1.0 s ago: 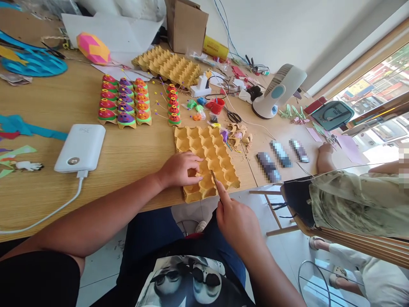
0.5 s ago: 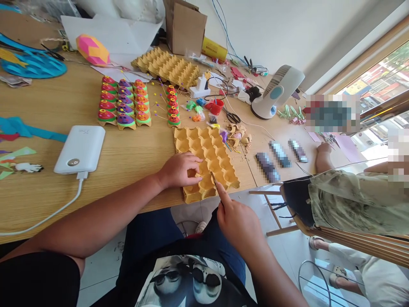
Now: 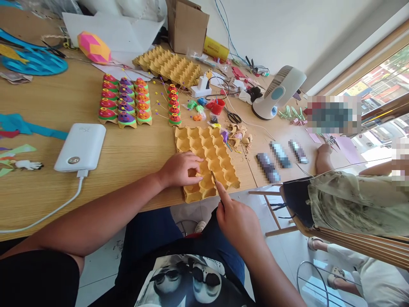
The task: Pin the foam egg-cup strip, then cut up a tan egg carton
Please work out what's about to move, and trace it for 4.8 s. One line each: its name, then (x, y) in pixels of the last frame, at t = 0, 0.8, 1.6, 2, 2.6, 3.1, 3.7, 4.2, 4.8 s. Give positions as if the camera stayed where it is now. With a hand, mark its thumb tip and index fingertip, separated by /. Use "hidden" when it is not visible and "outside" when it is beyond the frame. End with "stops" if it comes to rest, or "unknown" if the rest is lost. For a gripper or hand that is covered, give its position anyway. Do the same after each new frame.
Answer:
red and black utility knife: (215, 179) (214, 178) (214, 179) (213, 176) (214, 178) (213, 174) (214, 177) (213, 173) (212, 171)
right hand: (222, 204)/(219, 182) (222, 202)/(219, 180) (221, 202)/(219, 181) (220, 198)/(217, 177) (222, 201)/(219, 180) (220, 198)/(218, 177) (224, 198)/(218, 178) (220, 196)/(217, 176) (220, 192)/(218, 172)

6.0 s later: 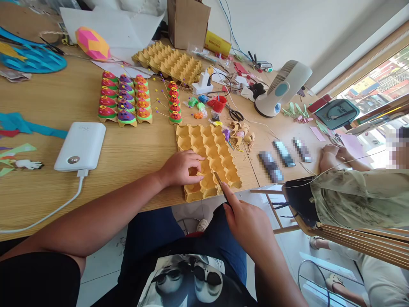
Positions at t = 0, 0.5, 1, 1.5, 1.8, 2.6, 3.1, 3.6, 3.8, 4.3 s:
red and black utility knife: (220, 182) (220, 183) (218, 179) (217, 178) (217, 178) (217, 178) (216, 178) (217, 180) (217, 178) (225, 197)
right hand: (228, 206)/(224, 183) (228, 206)/(223, 183) (226, 200)/(221, 179) (225, 195)/(220, 175) (226, 197)/(220, 176) (225, 201)/(222, 179) (226, 203)/(223, 180) (225, 204)/(222, 181) (225, 203)/(221, 180) (233, 222)/(228, 197)

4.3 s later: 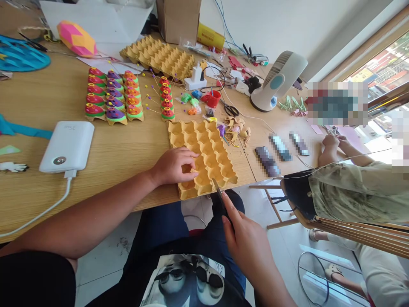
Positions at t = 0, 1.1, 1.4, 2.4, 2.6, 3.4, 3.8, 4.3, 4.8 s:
red and black utility knife: (220, 193) (216, 189) (213, 185) (218, 193) (218, 193) (214, 185) (215, 190) (215, 187) (214, 185)
right hand: (229, 218)/(223, 193) (222, 218)/(218, 192) (220, 212)/(217, 188) (224, 219)/(220, 193) (224, 221)/(220, 195) (221, 213)/(217, 188) stops

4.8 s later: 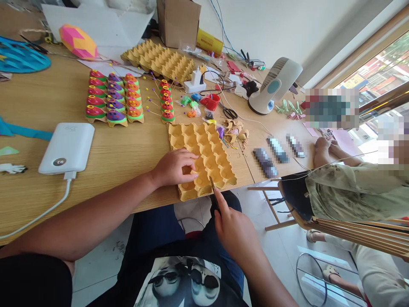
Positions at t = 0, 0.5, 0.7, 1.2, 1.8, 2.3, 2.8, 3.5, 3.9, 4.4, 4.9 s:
red and black utility knife: (213, 187) (221, 185) (213, 181) (212, 177) (217, 178) (214, 177) (215, 178) (214, 178) (214, 180) (216, 185) (214, 184)
right hand: (220, 215)/(216, 191) (227, 212)/(223, 187) (220, 205)/(216, 182) (221, 199)/(216, 177) (230, 192)/(224, 180) (224, 191)/(222, 185) (224, 195)/(220, 179) (225, 202)/(219, 183) (224, 206)/(218, 186) (226, 210)/(220, 191) (225, 209)/(219, 192)

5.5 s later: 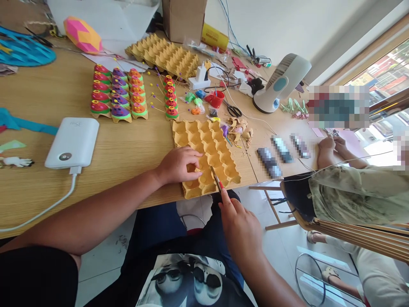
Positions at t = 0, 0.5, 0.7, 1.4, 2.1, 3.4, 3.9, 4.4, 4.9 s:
red and black utility knife: (217, 181) (218, 182) (219, 184) (217, 181) (219, 183) (227, 192) (222, 196) stops
right hand: (228, 208)/(223, 190) (227, 207)/(223, 191) (226, 208)/(224, 193) (228, 207)/(222, 188) (228, 208)/(224, 190) (230, 207)/(229, 189) (229, 220)/(226, 197) stops

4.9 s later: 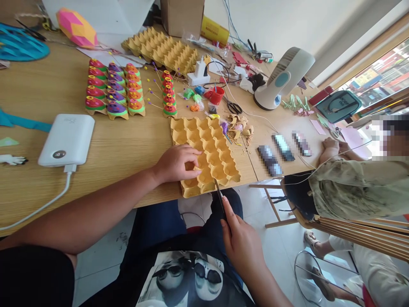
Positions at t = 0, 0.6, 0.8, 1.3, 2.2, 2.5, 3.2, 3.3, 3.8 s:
red and black utility knife: (220, 195) (219, 191) (220, 191) (218, 187) (220, 186) (221, 189) (220, 187) (220, 190) (217, 184)
right hand: (225, 219)/(223, 196) (226, 218)/(223, 193) (228, 216)/(223, 191) (229, 214)/(224, 190) (228, 211)/(224, 188) (229, 214)/(224, 190) (228, 214)/(223, 189) (229, 216)/(224, 191) (224, 210)/(221, 186)

